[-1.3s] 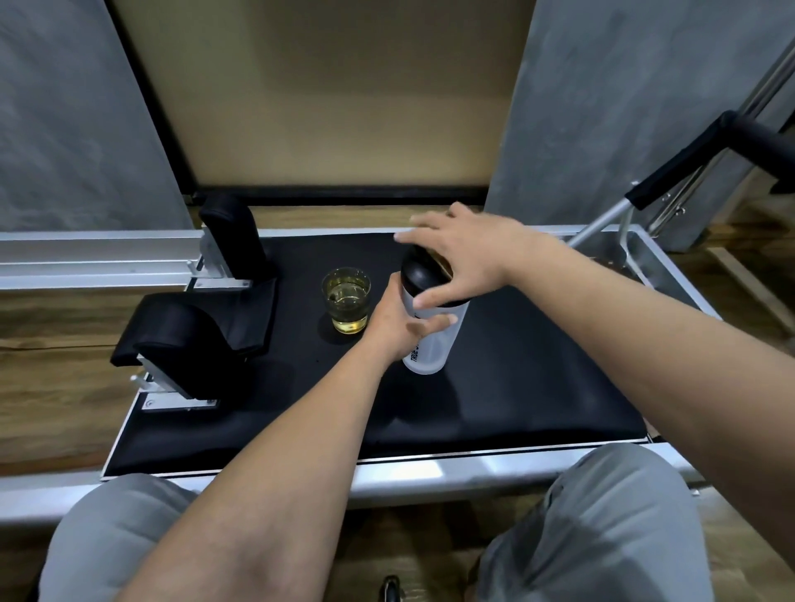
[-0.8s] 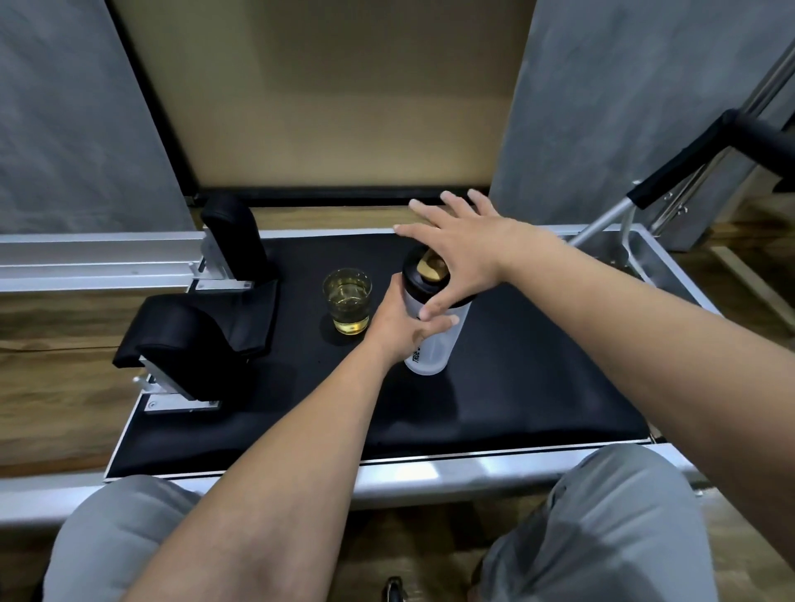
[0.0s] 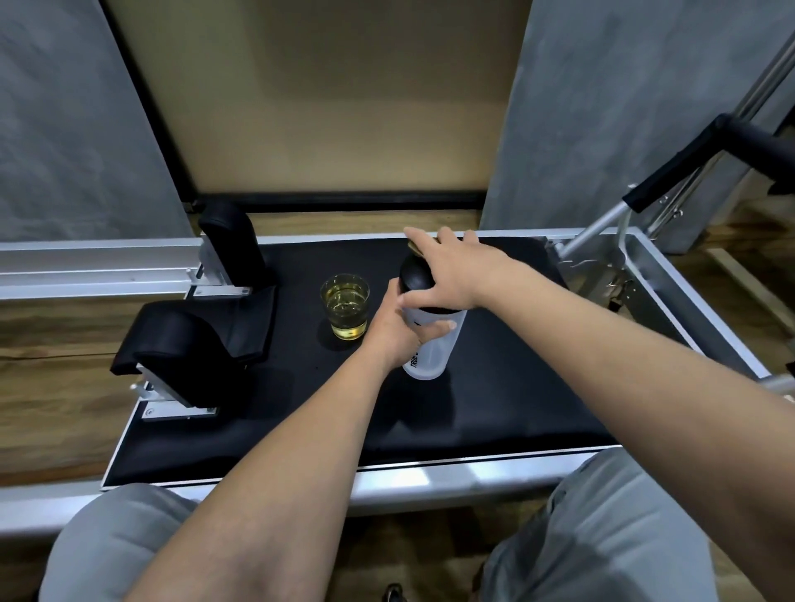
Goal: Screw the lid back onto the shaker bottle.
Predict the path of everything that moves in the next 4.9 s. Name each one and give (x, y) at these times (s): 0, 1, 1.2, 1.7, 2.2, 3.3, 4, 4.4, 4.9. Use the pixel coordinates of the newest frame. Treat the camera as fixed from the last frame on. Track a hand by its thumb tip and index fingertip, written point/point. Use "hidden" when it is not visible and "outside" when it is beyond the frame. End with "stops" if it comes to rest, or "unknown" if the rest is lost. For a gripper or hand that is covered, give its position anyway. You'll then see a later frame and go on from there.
black and gold shaker lid: (432, 279) (434, 283) (430, 280) (434, 284) (439, 287) (446, 295) (444, 291) stops
translucent shaker bottle: (431, 344) (432, 346) (429, 345) (435, 350) (438, 352) (443, 356) stops
left hand: (449, 328)/(420, 286) (454, 331)/(424, 287) (463, 325)/(415, 291) (468, 337)/(418, 296) (472, 341)/(427, 291) (475, 329)/(440, 290) (473, 342)/(437, 295) stops
right hand: (398, 300)/(407, 230) (405, 310)/(431, 257) (396, 313)/(428, 255) (408, 323)/(428, 265) (413, 322)/(434, 268) (431, 329)/(436, 269) (421, 321)/(436, 270) (421, 322)/(433, 269) (412, 309)/(446, 274)

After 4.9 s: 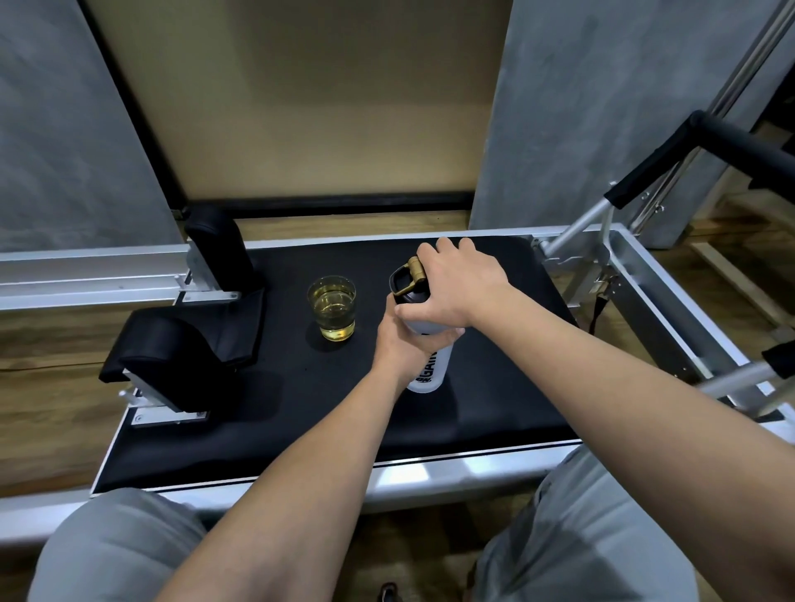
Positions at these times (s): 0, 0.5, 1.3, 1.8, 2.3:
translucent shaker bottle: (429, 353) (428, 354) (430, 352) (427, 346) (433, 329)
left hand: (453, 336)/(421, 296) (458, 336)/(421, 289) (405, 297)/(425, 292) (402, 292)/(427, 290) (414, 288)/(433, 288)
right hand: (395, 308)/(428, 272) (395, 307)/(427, 270) (385, 299)/(423, 265) (386, 299)/(424, 270) (395, 288)/(432, 258)

